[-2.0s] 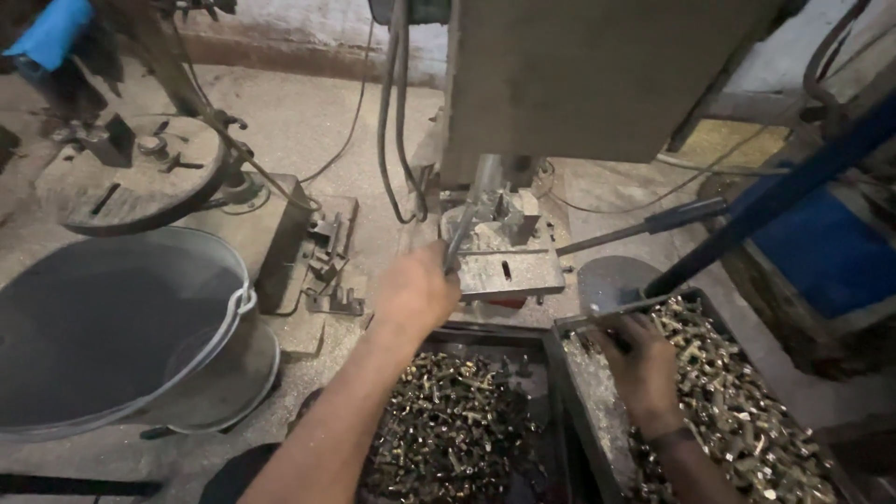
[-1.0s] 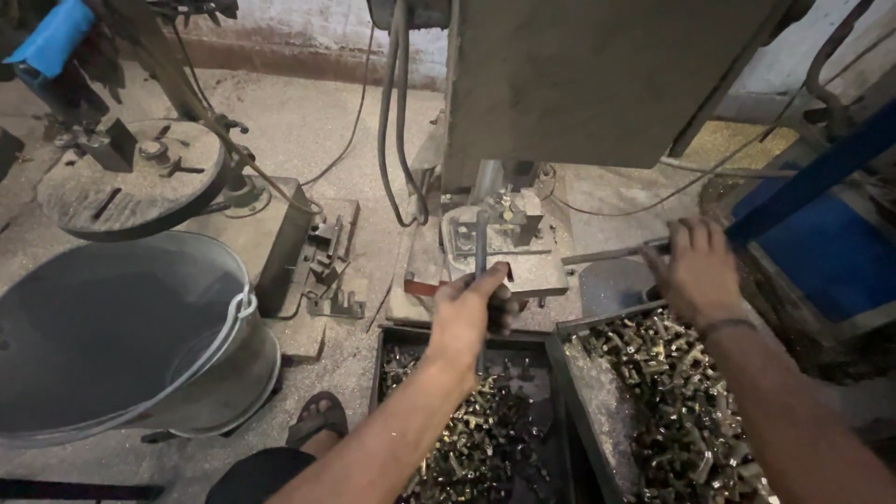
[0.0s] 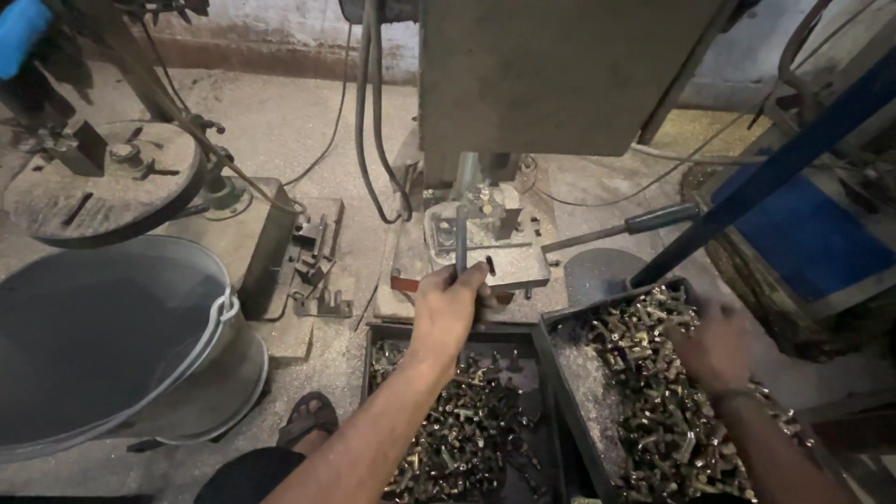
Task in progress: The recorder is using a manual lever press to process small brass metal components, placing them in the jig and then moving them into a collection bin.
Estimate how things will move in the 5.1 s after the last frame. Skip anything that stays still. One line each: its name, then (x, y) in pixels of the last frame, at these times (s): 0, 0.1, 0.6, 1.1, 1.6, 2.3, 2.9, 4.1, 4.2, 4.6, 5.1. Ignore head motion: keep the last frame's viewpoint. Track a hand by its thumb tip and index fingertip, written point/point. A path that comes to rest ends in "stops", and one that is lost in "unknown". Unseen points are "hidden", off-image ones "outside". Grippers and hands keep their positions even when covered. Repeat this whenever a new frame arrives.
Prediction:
steel clamp lever rod: (461, 274) (463, 275) (465, 272) (464, 273) (465, 268) (462, 266) (448, 258) (457, 250) (469, 258) (477, 273) (461, 265)
small brass fitting: hidden hidden hidden hidden hidden hidden hidden (511, 204) (525, 204) (501, 188) (501, 188)
left hand: (480, 271)/(488, 289) (483, 269)/(489, 289) (484, 267)/(489, 288) (484, 268)/(489, 286) (484, 264)/(490, 284) (481, 263)/(485, 287) (462, 274)/(447, 285) (464, 270)/(446, 265) (474, 275)/(457, 269) (507, 294)/(492, 301) (480, 261)/(481, 284)
right hand: (670, 325)/(703, 299) (705, 372)/(724, 378) (671, 371)/(733, 376) (616, 376)/(667, 349) (652, 364)/(683, 355) (608, 377)/(599, 359) (614, 384)/(598, 362) (513, 251)/(510, 232) (518, 247)/(516, 229) (551, 221)/(558, 204) (636, 277)/(658, 206)

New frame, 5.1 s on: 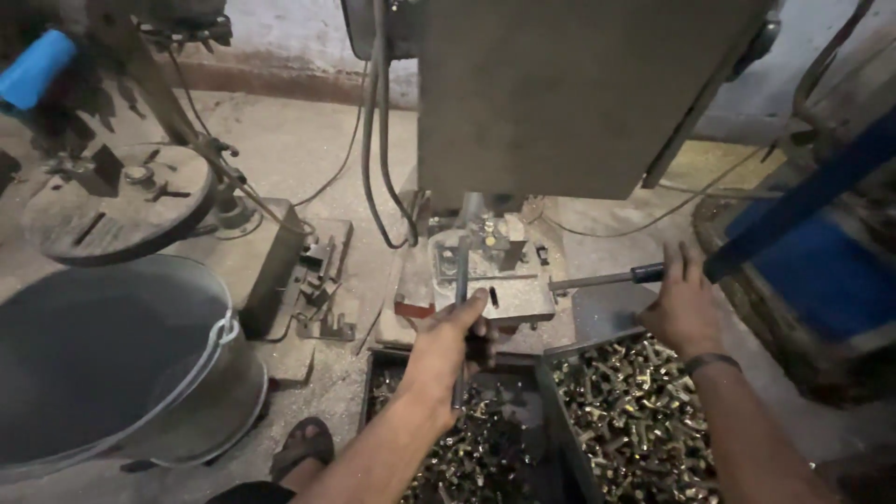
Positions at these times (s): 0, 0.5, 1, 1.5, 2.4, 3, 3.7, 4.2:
steel clamp lever rod: (461, 304) (460, 300) (446, 302) (426, 285) (433, 287) (460, 302) (455, 303) (421, 286)
long lever with dark grip: (638, 274) (634, 279) (636, 252) (636, 252) (636, 252) (636, 272) (630, 275) (634, 252)
left hand: (480, 300)/(480, 324) (481, 296)/(480, 327) (460, 324)/(449, 335) (435, 303)/(422, 299) (446, 309)/(431, 309) (483, 300)/(485, 313) (477, 300)/(483, 317) (436, 300)/(422, 302)
right hand: (645, 317)/(668, 245) (655, 295)/(673, 264) (589, 398)/(585, 382) (600, 381)/(595, 365) (480, 252)/(490, 234) (650, 259)/(671, 244) (720, 259)/(696, 268) (580, 403)/(575, 392)

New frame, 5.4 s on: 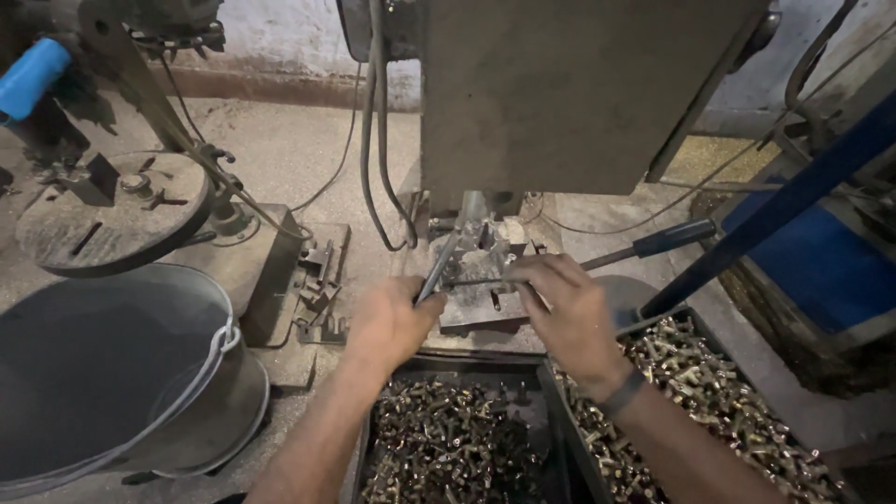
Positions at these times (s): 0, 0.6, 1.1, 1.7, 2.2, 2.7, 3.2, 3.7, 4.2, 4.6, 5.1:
steel clamp lever rod: (430, 284) (460, 312) (458, 306) (461, 305) (417, 284) (419, 274) (420, 276) (421, 277) (436, 286) (462, 312) (461, 307)
long lever with dark grip: (640, 246) (640, 246) (633, 275) (637, 271) (635, 247) (635, 247) (635, 247) (635, 247) (635, 247) (635, 247) (634, 271)
small brass fitting: (504, 269) (480, 240) (480, 240) (480, 240) (480, 240) hidden hidden hidden hidden hidden hidden
small brass fitting: hidden hidden hidden hidden hidden hidden hidden (596, 361) (478, 246) stops
left hand: (440, 300)/(427, 295) (490, 339)/(477, 349) (480, 307)/(480, 328) (481, 310)/(488, 324) (423, 305)/(405, 290) (429, 301)/(418, 250) (427, 304)/(419, 250) (427, 309)/(420, 251) (441, 314)/(432, 285) (492, 323)/(490, 327) (483, 309)/(479, 330)
right hand: (513, 284)/(508, 274) (509, 249)/(511, 239) (615, 269)/(647, 250) (658, 252)/(681, 241) (607, 399)/(596, 356) (615, 375)/(617, 371) (624, 400)/(621, 379) (594, 367)/(592, 353) (480, 262)/(490, 248) (521, 237)/(521, 231) (653, 257)/(682, 236)

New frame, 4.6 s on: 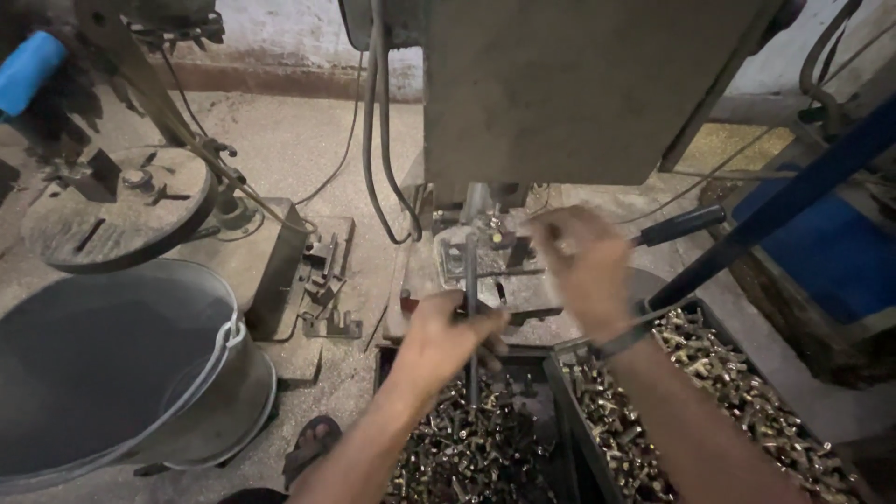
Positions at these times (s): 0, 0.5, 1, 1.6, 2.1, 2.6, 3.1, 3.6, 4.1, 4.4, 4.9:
steel clamp lever rod: (472, 302) (471, 297) (473, 298) (435, 277) (434, 275) (438, 277) (475, 301) (470, 300) (469, 301) (466, 304) (431, 283)
long lever with dark grip: (647, 237) (647, 261) (651, 264) (652, 238) (652, 238) (652, 238) (652, 238) (650, 270) (647, 268) (647, 243) (647, 243)
small brass fitting: hidden hidden hidden hidden (589, 357) (494, 248) (496, 232) stops
left hand: (503, 314)/(500, 318) (494, 299)/(489, 321) (497, 300)/(493, 323) (445, 297)/(431, 290) (442, 292)/(431, 288) (446, 295)/(433, 292) (504, 315)/(506, 336) (494, 310)/(499, 323) (491, 310)/(496, 326) (483, 323)/(472, 327) (440, 302)/(425, 303)
right hand: (532, 226)/(532, 220) (666, 247)/(696, 226) (701, 235)/(721, 236) (597, 386)/(589, 378) (591, 358)/(590, 358) (504, 258)/(503, 244) (579, 214)/(591, 205) (645, 260)/(673, 246) (698, 235)/(715, 235) (618, 354)/(614, 343) (587, 408)/(587, 394)

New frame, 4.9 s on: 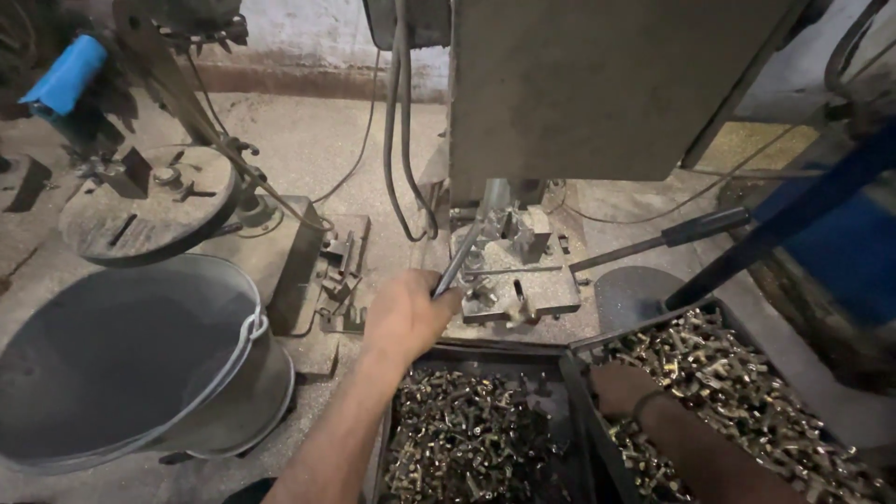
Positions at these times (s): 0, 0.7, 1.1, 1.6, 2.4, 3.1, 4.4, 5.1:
steel clamp lever rod: (449, 276) (455, 277) (489, 300) (485, 296) (484, 292) (447, 274) (490, 292) (486, 292)
long lever with dark grip: (668, 237) (668, 237) (668, 237) (663, 260) (666, 238) (666, 238) (669, 255) (665, 264)
small brass fitting: hidden (519, 238) (501, 290) stops
left hand: (458, 294)/(443, 296) (460, 299)/(444, 299) (523, 330)/(518, 343) (510, 310)/(517, 327) (506, 314)/(512, 324) (455, 295)/(438, 292) (517, 306)/(519, 324) (510, 305)/(516, 325)
right hand: (603, 404)/(603, 390) (526, 259)/(536, 249) (547, 248)/(564, 240) (684, 246)/(709, 224) (674, 286)/(661, 288) (590, 375)/(591, 366) (680, 235)/(712, 213) (708, 233)/(721, 231)

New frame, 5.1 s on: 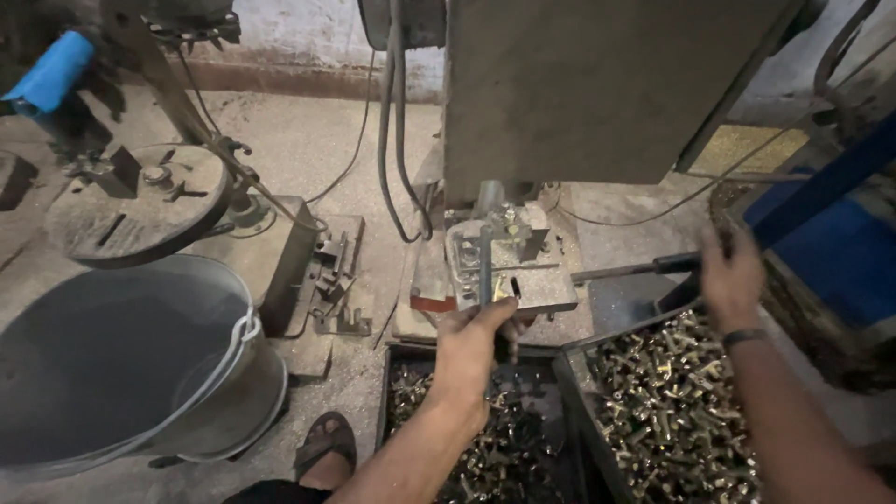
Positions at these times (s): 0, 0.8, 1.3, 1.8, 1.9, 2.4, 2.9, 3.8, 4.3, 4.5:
steel clamp lever rod: (486, 294) (444, 281) (446, 281) (458, 285) (488, 303) (485, 297) (486, 298) (441, 281) stops
long lever with dark grip: (662, 265) (666, 239) (666, 239) (666, 239) (666, 239) (664, 256) (663, 273) (661, 238) stops
small brass fitting: hidden hidden (579, 304) (510, 229) (509, 228) (496, 260) stops
small brass fitting: hidden hidden hidden hidden hidden hidden hidden hidden (614, 334) (548, 272)
left hand: (509, 306)/(515, 326) (455, 303)/(438, 301) (455, 305)/(439, 303) (478, 317)/(453, 332) (519, 343)/(503, 357) (512, 305)/(508, 332) (513, 311)/(515, 328) (452, 305)/(428, 305) (451, 302)/(430, 304) (453, 306)/(433, 311)
right hand: (704, 233)/(716, 231) (610, 400)/(610, 389) (580, 309)/(578, 305) (508, 253)/(512, 242) (515, 247)/(522, 235) (680, 246)/(707, 226) (700, 247)/(716, 246) (595, 399)/(600, 401) (616, 353)/(600, 338) (550, 297)/(545, 261)

